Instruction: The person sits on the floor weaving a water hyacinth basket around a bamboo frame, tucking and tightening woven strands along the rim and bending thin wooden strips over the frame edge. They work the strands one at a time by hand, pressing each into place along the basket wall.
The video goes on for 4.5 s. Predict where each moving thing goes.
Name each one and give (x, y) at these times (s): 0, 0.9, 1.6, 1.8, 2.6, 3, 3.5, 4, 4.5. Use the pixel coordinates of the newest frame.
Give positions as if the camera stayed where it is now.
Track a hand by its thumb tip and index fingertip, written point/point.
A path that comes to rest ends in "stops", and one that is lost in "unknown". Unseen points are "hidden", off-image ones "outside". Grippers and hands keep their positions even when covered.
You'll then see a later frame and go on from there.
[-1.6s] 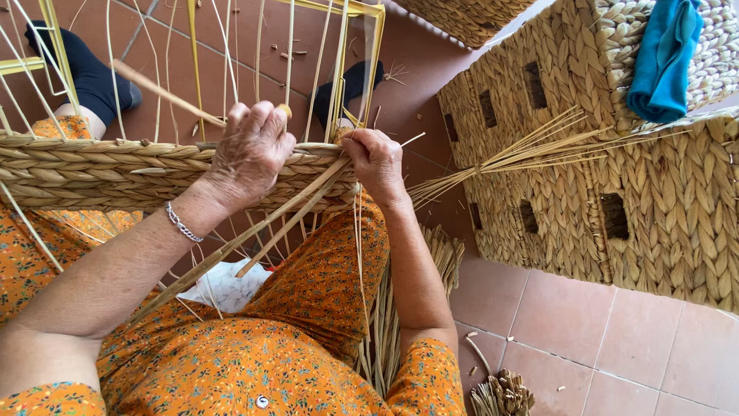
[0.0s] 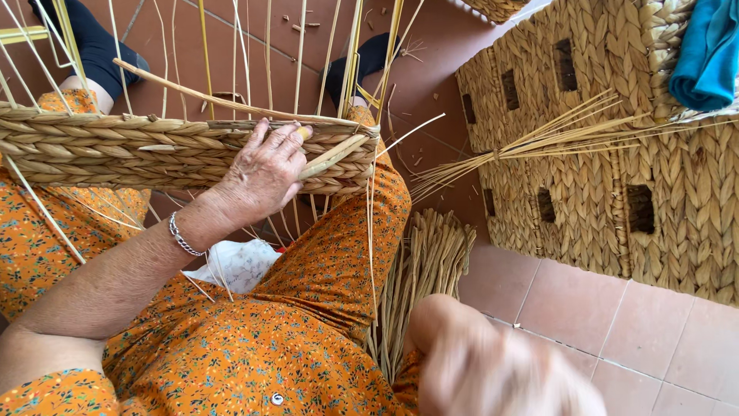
left hand: (296, 186)/(296, 162) (344, 150)/(346, 141) (333, 150)/(337, 146) (289, 131)/(298, 91) (310, 191)/(281, 157) (291, 125)/(285, 121) (335, 112)/(319, 108) (331, 152)/(329, 141) (268, 134)/(269, 129)
right hand: outside (355, 127)/(358, 118) (342, 122)/(344, 117) (343, 131)/(337, 122) (341, 117)/(339, 98) (338, 139)/(334, 121) (346, 125)/(339, 122) (329, 122)/(328, 112) (327, 114)/(332, 113)

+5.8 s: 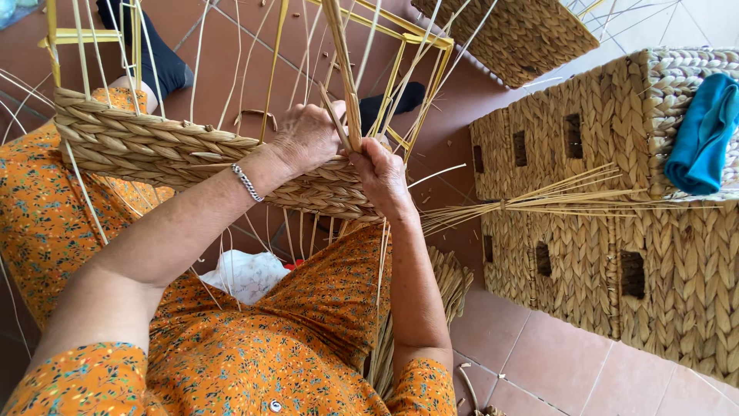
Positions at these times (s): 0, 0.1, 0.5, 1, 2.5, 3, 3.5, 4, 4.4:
left hand: (346, 135)/(335, 125) (354, 134)/(343, 126) (321, 174)/(322, 167) (283, 159)/(276, 155) (313, 165)/(315, 160) (298, 131)/(309, 142) (286, 158)/(284, 132) (295, 173)/(288, 142) (268, 161)/(268, 153)
right hand: (351, 154)/(348, 148) (352, 153)/(348, 147) (335, 150)/(338, 141) (332, 140)/(339, 145) (329, 153)/(331, 146) (330, 148)/(328, 142) (317, 151)/(321, 147) (325, 141)/(346, 127) (321, 148)/(313, 135)

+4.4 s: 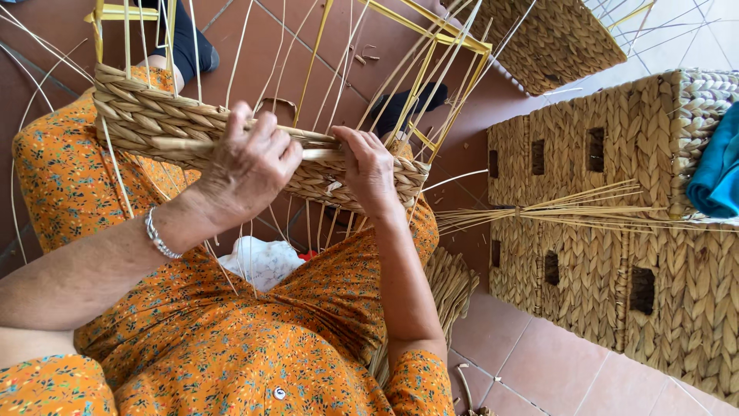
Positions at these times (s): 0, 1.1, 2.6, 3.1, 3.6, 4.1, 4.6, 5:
left hand: (291, 152)/(292, 143) (329, 152)/(329, 141) (296, 142)/(293, 140) (307, 133)/(300, 128) (260, 45)/(307, 87) (327, 112)/(323, 114) (296, 134)/(288, 111) (279, 122)/(265, 117)
right hand: (342, 142)/(336, 129) (335, 134)/(333, 128) (335, 160)/(326, 136) (327, 157)/(327, 135) (326, 150)/(330, 137) (333, 138)/(333, 130) (321, 142)/(318, 135) (368, 153)/(369, 136)

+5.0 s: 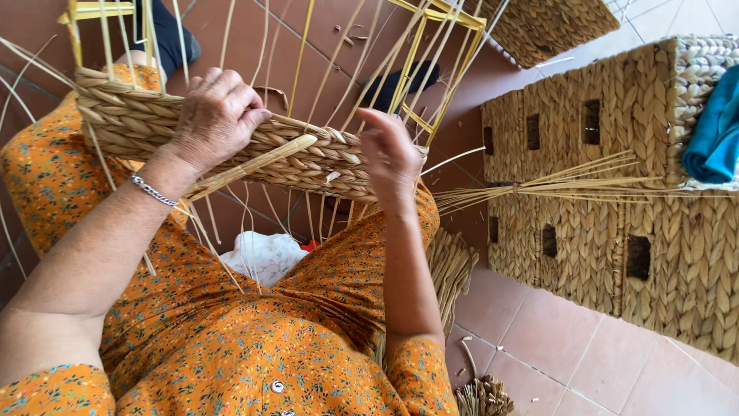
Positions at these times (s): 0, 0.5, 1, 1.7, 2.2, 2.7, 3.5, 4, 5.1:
partly woven water hyacinth basket on yellow frame: (254, 136) (280, 142) (281, 133) (284, 133) (254, 137) (254, 137) (262, 128) (261, 130) (269, 127)
dried water hyacinth strand: hidden hidden hidden hidden (399, 260) (171, 156) (102, 170) (118, 148) (64, 191)
left hand: (270, 113)/(256, 109) (227, 98)/(218, 98) (229, 91)/(220, 97) (235, 86)/(223, 93) (364, 223)/(371, 197) (385, 217)/(396, 200) (313, 122)/(303, 118) (326, 131)/(322, 130) (205, 139)/(193, 124)
right hand: (363, 139)/(363, 122) (437, 248)/(438, 246) (419, 258)/(422, 256) (415, 253)/(418, 252) (404, 237)/(409, 230) (449, 263)/(454, 258) (335, 132)/(338, 124) (340, 139)/(342, 136) (331, 123)/(334, 116)

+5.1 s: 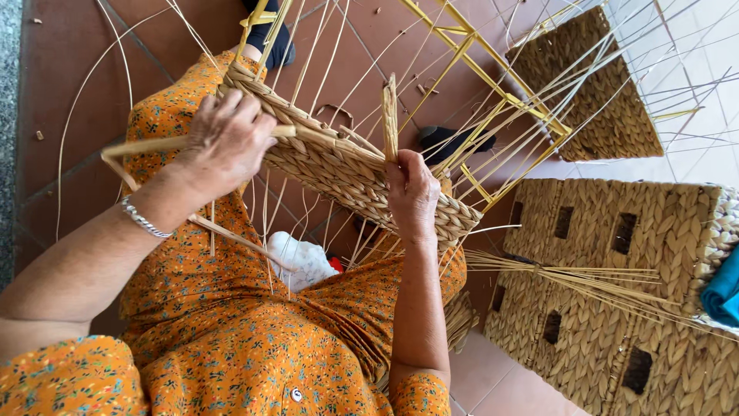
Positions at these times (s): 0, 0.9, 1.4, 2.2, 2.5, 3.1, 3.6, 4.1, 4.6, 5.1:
dried water hyacinth strand: (139, 148) (165, 59) (183, 116) (170, 135) (167, 132) (316, 6) (310, 17) (181, 97) (161, 50) (195, 60)
left hand: (276, 141)/(270, 125) (355, 142)/(371, 140) (393, 124)/(404, 85) (335, 132)/(336, 104) (285, 148)/(283, 139) (352, 140)/(356, 140) (353, 112)/(351, 124) (342, 150)/(348, 121) (322, 139)/(308, 135) (301, 164)/(277, 139)
right hand: (390, 161)/(396, 157) (401, 153)/(411, 146) (387, 149)/(387, 147) (375, 154)/(393, 140) (370, 151)/(370, 134) (371, 152)/(378, 144) (373, 147)/(378, 142) (360, 147)/(361, 142) (367, 139)/(371, 130) (366, 135)/(382, 118)

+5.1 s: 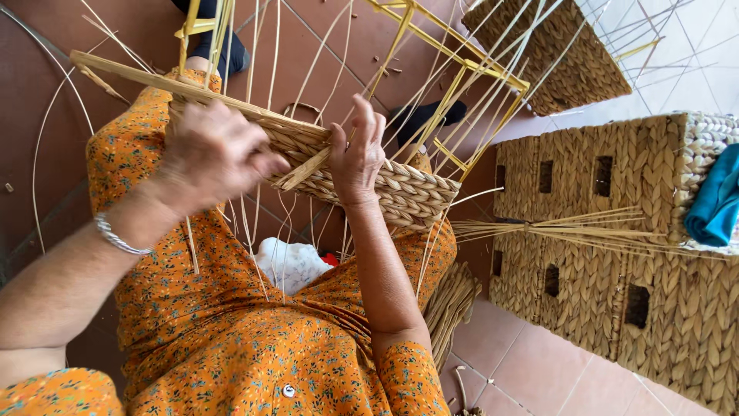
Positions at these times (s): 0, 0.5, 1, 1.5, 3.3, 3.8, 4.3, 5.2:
partly woven water hyacinth basket on yellow frame: (309, 148) (314, 150) (316, 149) (313, 150) hidden hidden (288, 142) (323, 132)
dried water hyacinth strand: (144, 79) (139, 89) (145, 133) (262, 163) (218, 142) stops
left hand: (276, 165)/(247, 144) (300, 111)/(301, 95) (326, 103)/(324, 106) (302, 129)/(299, 106) unknown
right hand: (337, 125)/(349, 104) (326, 137)/(329, 122) (336, 132)/(339, 124) (320, 130)/(319, 124) (432, 276)/(436, 269) (430, 286)/(438, 292) (433, 288)/(438, 291) (393, 201)/(394, 190)

